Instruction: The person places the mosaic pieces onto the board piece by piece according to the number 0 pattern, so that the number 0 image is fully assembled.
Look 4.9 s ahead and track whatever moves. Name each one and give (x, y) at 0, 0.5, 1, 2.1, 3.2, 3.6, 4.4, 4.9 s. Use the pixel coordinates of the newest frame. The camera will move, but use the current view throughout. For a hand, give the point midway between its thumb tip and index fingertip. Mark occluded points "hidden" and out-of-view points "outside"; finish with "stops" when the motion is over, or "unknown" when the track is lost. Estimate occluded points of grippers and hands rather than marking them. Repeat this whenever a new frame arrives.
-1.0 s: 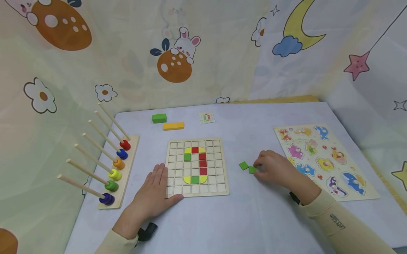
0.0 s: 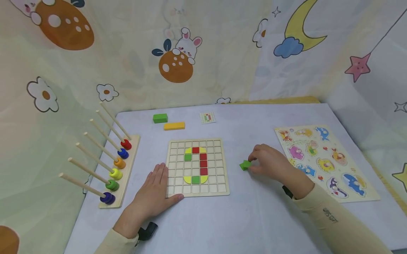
green square mosaic tile: (247, 164) (228, 160) (203, 155) (187, 163) stops
right hand: (252, 167) (233, 162) (207, 157) (191, 166) (238, 152) (248, 162) (248, 170) (246, 167)

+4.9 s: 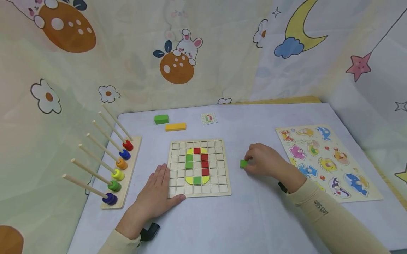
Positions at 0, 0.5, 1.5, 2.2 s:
green square mosaic tile: (244, 164) (231, 160) (189, 166) hidden
right hand: (248, 167) (235, 163) (194, 169) unknown

